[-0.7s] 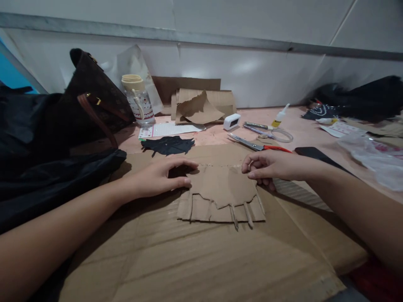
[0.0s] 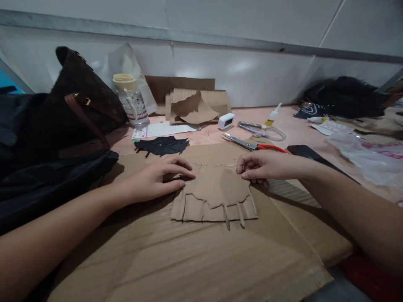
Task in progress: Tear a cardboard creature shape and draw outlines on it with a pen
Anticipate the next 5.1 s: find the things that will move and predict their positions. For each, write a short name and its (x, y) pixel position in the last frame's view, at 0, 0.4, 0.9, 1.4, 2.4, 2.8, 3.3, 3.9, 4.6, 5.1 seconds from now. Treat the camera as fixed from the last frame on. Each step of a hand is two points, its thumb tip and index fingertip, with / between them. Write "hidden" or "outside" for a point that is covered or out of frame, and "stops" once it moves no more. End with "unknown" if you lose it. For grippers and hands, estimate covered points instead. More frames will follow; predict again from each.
cardboard creature cutout: (215, 185) (215, 186) (216, 186) (215, 187) (216, 186) (215, 187) (211, 196) stops
rectangular cardboard piece: (214, 211) (214, 211) (214, 211) (214, 211) (214, 211) (214, 211) (211, 222) (220, 208) stops
left hand: (186, 183)/(195, 180) (187, 183)/(194, 180) (183, 185)/(194, 173) (184, 188)/(191, 171) (186, 190)/(195, 181) (187, 191)/(195, 181) (192, 220)/(189, 189) (192, 217)/(192, 188) (187, 212)/(201, 188) (185, 210)/(200, 191)
right hand: (240, 179)/(240, 176) (240, 179)/(240, 175) (239, 179)/(241, 175) (237, 176)/(241, 175) (238, 178)/(240, 175) (230, 185)/(226, 175) (231, 220)/(211, 184) (226, 218)/(209, 185) (227, 212)/(210, 187) (234, 219)/(214, 185)

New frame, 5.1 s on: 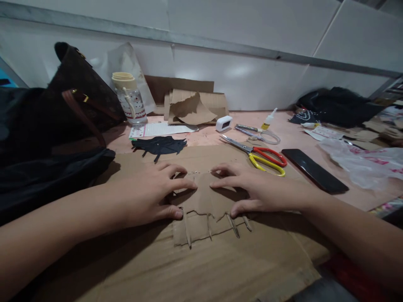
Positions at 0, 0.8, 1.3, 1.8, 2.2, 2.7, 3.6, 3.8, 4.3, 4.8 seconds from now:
cardboard creature cutout: (205, 197) (241, 138) (260, 141) (223, 151) (227, 150) (225, 146) (220, 152) (203, 173) (193, 188) (194, 189)
left hand: (180, 210)/(196, 191) (184, 214)/(188, 177) (184, 213)/(189, 182) (186, 212)/(188, 181) (186, 212)/(184, 185) (185, 211)/(184, 184) (181, 209)/(179, 183) (171, 198)/(177, 179) (163, 176)/(172, 173) (159, 172)/(169, 173)
right hand: (229, 218)/(210, 186) (250, 134)/(239, 138) (254, 124)/(245, 144) (226, 139)/(221, 151) (227, 138)/(221, 145) (227, 138)/(221, 146) (223, 133)/(222, 150) (207, 148)/(223, 162) (199, 161)/(213, 175) (201, 162)/(209, 174)

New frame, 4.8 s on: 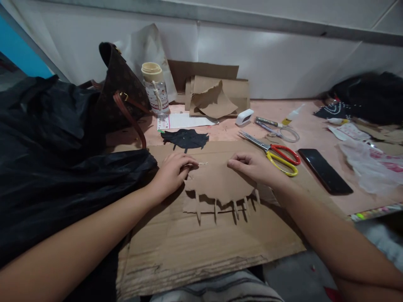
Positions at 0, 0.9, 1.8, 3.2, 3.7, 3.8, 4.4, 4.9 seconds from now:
cardboard creature cutout: (219, 182) (218, 188) (217, 190) (217, 187) (220, 179) (214, 164) (175, 143) (174, 145)
rectangular cardboard piece: (217, 207) (217, 207) (217, 207) (217, 207) (217, 207) (217, 207) (217, 207) (222, 185)
left hand: (190, 166)/(197, 167) (198, 178)/(203, 179) (196, 174)/(202, 175) (201, 184)/(206, 176) (202, 177)/(203, 162) (198, 163)/(193, 149) (165, 146)/(158, 139) (225, 229)/(232, 210)
right hand: (226, 162)/(231, 170) (225, 170)/(229, 174) (226, 178)/(230, 176) (223, 168)/(232, 173) (227, 164)/(231, 167) (227, 149)/(231, 153) (277, 130)/(276, 128) (259, 120)/(262, 116)

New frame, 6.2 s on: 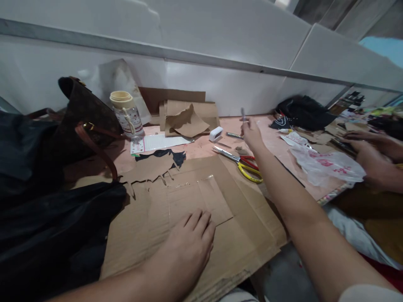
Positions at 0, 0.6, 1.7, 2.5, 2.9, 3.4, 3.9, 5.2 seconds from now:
rectangular cardboard piece: (198, 200) (195, 196) (194, 189) stops
purple pen: (243, 120) (199, 176) (212, 180) (217, 188) (217, 189) (217, 191) (218, 194) (218, 195)
left hand: (212, 241)/(215, 222) (214, 240)/(217, 218) (209, 215)/(210, 211) (214, 227)/(211, 215) (212, 223)/(210, 217) stops
right hand: (242, 123)/(239, 120) (198, 173)/(192, 182) (221, 149)/(220, 175) (220, 152)/(226, 175) stops

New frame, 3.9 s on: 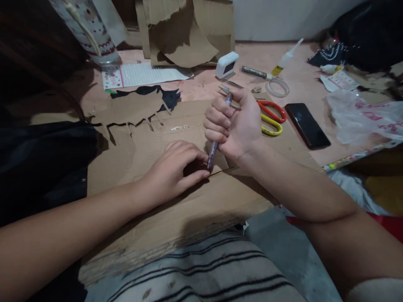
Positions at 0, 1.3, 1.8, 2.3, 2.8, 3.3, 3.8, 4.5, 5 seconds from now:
rectangular cardboard piece: (191, 138) (191, 138) (191, 138) (191, 138) (191, 138) (191, 138) (191, 138) (191, 138) (196, 163)
purple pen: (218, 134) (219, 135) (219, 134) (219, 134) (220, 135) (220, 135) (220, 135) (228, 82) (209, 101)
left hand: (208, 173)/(207, 166) (209, 173)/(207, 167) (210, 172)/(208, 167) (210, 173)/(208, 167) (209, 173)/(208, 166) (210, 173)/(207, 167) (207, 171)/(208, 167) (153, 134)/(140, 111) (141, 121)/(139, 119)
right hand: (228, 79)/(232, 111) (230, 77)/(233, 111) (230, 81)/(235, 112) (231, 78)/(236, 111) (230, 80)/(235, 110) (230, 75)/(236, 113) (231, 70)/(234, 111) (211, 105)/(208, 106) (196, 154)/(205, 135)

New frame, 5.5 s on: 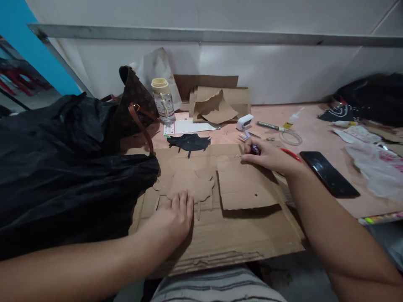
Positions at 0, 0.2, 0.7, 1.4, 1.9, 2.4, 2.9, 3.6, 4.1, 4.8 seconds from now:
cardboard creature cutout: (186, 185) (184, 184) (185, 185) (185, 182) (185, 182) (185, 182) (185, 182) (185, 182) (185, 182) (180, 176)
rectangular cardboard piece: (247, 185) (241, 180) (221, 175) stops
purple pen: (251, 143) (240, 148) (256, 151) (248, 163) (245, 160) (246, 159) (244, 160) (246, 159) (245, 160) (245, 156)
left hand: (177, 211)/(189, 196) (199, 222)/(209, 202) (230, 204)/(233, 188) (227, 204)/(231, 189) (229, 202)/(232, 190) (228, 198)/(230, 189) (226, 200)/(230, 189) (226, 198)/(231, 189) (226, 204)/(231, 190) (187, 209)/(199, 188)
right hand: (239, 157)/(249, 154) (230, 162)/(239, 159) (254, 146)/(238, 143) (223, 160)/(227, 164) (221, 159)/(231, 162) (221, 159)/(231, 163) (220, 160)/(230, 163) (223, 160)/(232, 162) (222, 160)/(231, 163) (222, 155)/(231, 159)

